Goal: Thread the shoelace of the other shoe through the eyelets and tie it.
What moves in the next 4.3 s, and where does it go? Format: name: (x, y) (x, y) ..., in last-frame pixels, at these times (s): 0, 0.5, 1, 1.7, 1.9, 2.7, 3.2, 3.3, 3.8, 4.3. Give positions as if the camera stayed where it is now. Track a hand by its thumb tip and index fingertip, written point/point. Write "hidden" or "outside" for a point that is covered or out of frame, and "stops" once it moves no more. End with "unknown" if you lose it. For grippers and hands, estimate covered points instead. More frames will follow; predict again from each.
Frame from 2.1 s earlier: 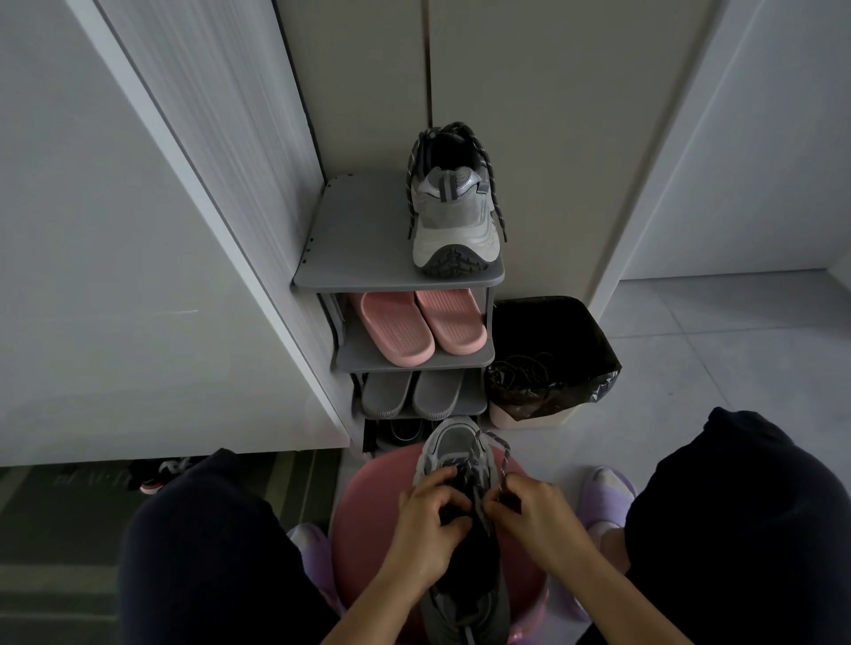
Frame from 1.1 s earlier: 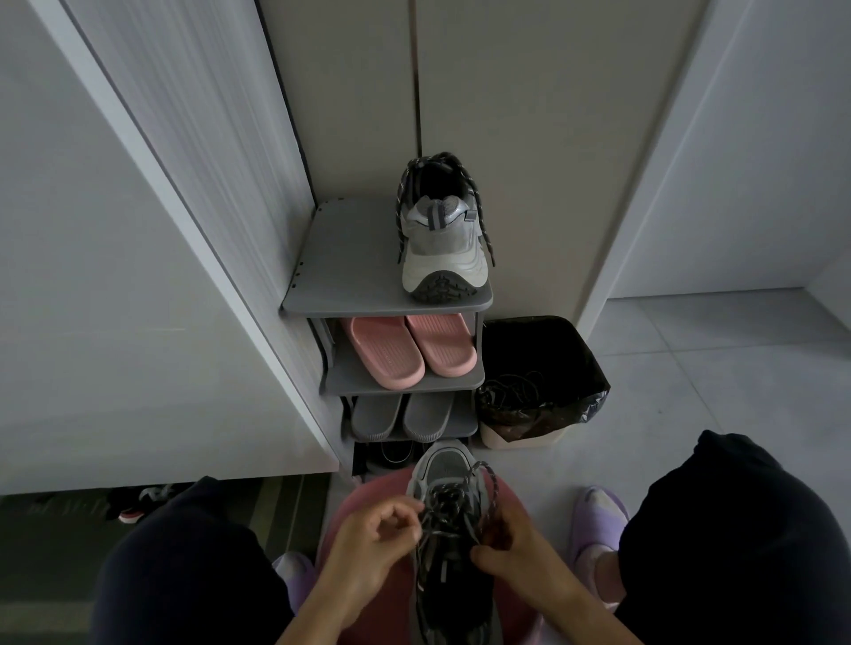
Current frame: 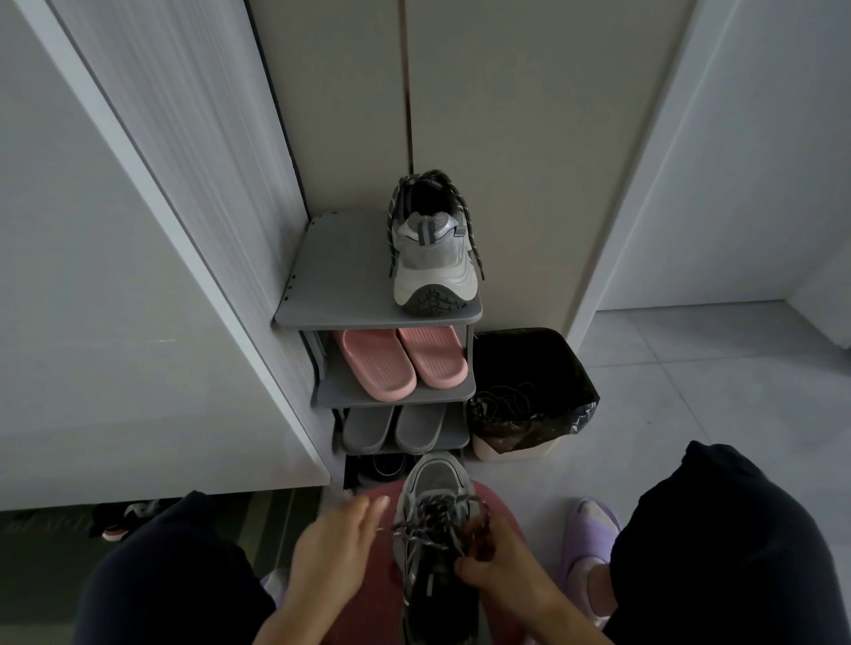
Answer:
black and white patterned shoelace: (428, 525) (402, 530) (441, 532) (436, 532) (439, 534) (421, 534) (425, 534) stops
left hand: (384, 487)/(375, 525) (245, 473)/(246, 507) (444, 556)/(436, 537) (414, 531)/(427, 512) (424, 545)/(431, 542) (341, 508)/(351, 516) (373, 509)/(379, 500) (383, 523)/(388, 523) (408, 536)/(407, 536) (411, 533)/(411, 537)
right hand: (447, 572)/(452, 511) (462, 569)/(468, 549) (453, 565)/(467, 545) (452, 561)/(466, 545) (456, 559)/(467, 545) (458, 563)/(458, 538) (431, 552)/(437, 544) (431, 551)/(431, 537) (428, 549)/(425, 530) (427, 550)/(425, 527)

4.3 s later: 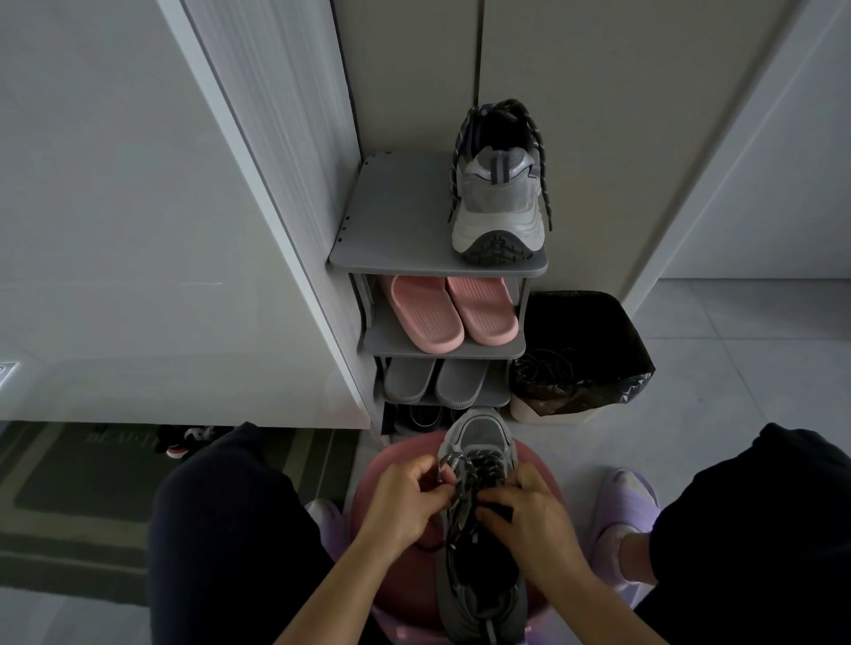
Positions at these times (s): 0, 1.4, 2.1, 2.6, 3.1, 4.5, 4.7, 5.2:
black and white patterned shoelace: (472, 484) (495, 481) (487, 481) (484, 477) (483, 475) (485, 481) stops
left hand: (454, 482)/(456, 485) (473, 492)/(476, 485) (448, 521)/(481, 536) (472, 459)/(473, 456) (463, 460)/(467, 459) (456, 469)/(458, 472) (466, 473)/(465, 470) (472, 484)/(471, 484)
right hand: (469, 500)/(468, 478) (570, 449)/(573, 456) (502, 485)/(508, 500) (497, 460)/(501, 456) (503, 462)/(506, 463) (514, 477)/(519, 476) (505, 475)/(509, 474) (503, 486)/(507, 486)

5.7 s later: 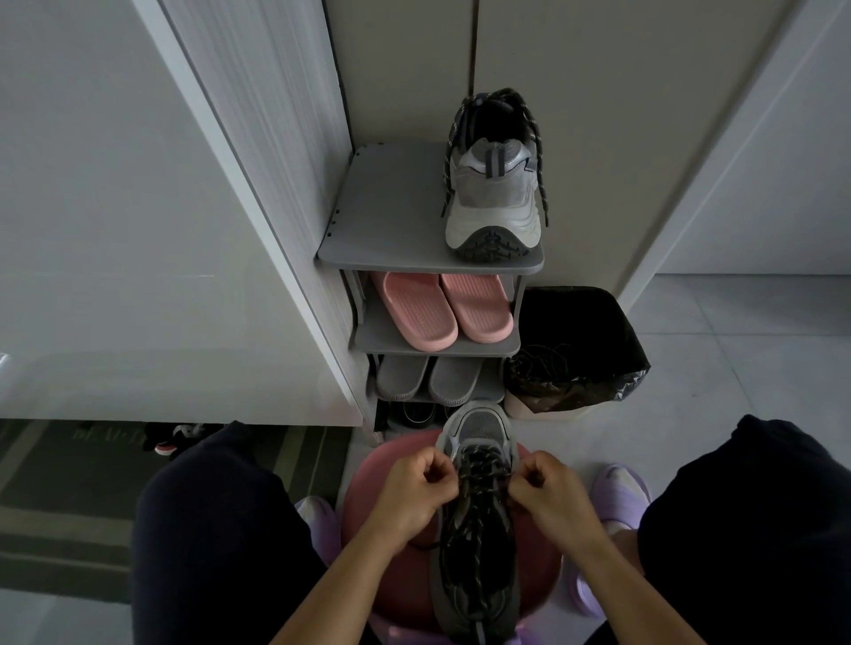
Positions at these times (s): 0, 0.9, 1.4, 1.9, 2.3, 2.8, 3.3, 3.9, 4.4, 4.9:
left hand: (456, 479)/(459, 481) (467, 476)/(465, 475) (468, 472)/(464, 475) (458, 466)/(462, 473) (470, 460)/(468, 471) (466, 464)/(469, 472) (481, 493)/(476, 489) (440, 480)/(441, 486) (458, 485)/(462, 485) (485, 509)/(466, 497)
right hand: (508, 482)/(512, 485) (492, 482)/(493, 481) (494, 476)/(491, 481) (501, 468)/(498, 482) (490, 460)/(493, 477) (496, 460)/(496, 477) (488, 493)/(502, 495) (514, 490)/(525, 497) (506, 485)/(504, 495) (493, 510)/(512, 523)

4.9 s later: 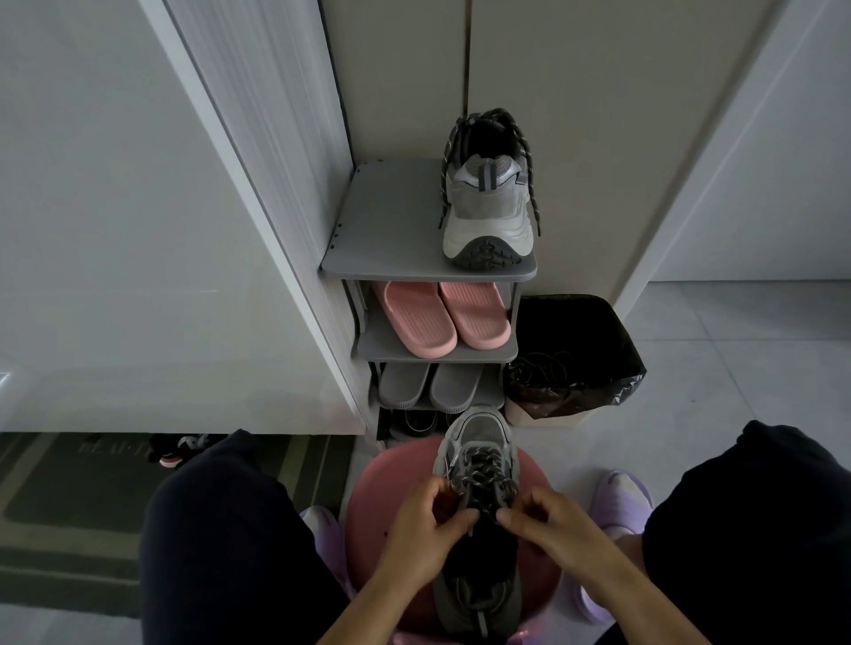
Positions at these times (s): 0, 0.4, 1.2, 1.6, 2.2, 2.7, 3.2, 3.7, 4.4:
black and white patterned shoelace: (481, 488) (482, 488) (499, 494) (501, 492) (508, 493) (497, 489) (498, 491) (489, 492) (494, 483)
left hand: (485, 509)/(467, 498) (467, 512)/(454, 499) (480, 521)/(466, 518) (486, 509)/(473, 500) (489, 499)/(486, 499) (440, 501)/(439, 508) (486, 522)/(479, 473) (460, 509)/(450, 505) (485, 521)/(489, 503)
right hand: (493, 510)/(512, 522) (491, 524)/(507, 526) (512, 505)/(528, 510) (503, 525)/(524, 521) (536, 487)/(547, 493) (562, 493)/(558, 486) (487, 542)/(518, 507) (525, 513)/(542, 507) (523, 479)/(518, 494)

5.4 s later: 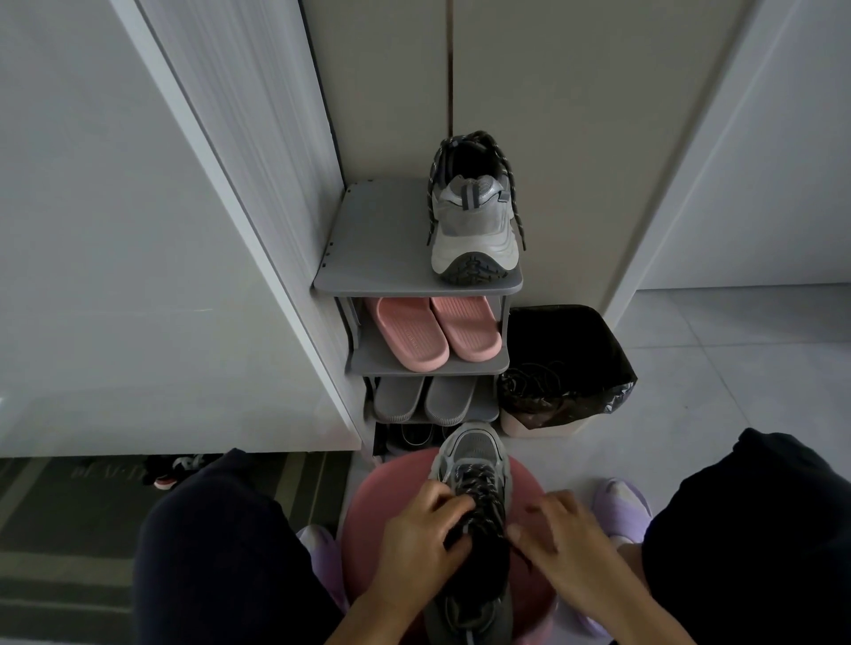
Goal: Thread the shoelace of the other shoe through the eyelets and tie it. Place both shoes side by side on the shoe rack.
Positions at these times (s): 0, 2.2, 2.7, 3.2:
gray and white sneaker: (472, 537) (452, 413) (375, 211) (385, 224)
black and white patterned shoelace: (480, 499) (472, 421) (388, 209) (389, 153)
left hand: (473, 538)/(478, 504) (437, 439)/(383, 366) (403, 271)/(343, 202) (366, 176)/(383, 186)

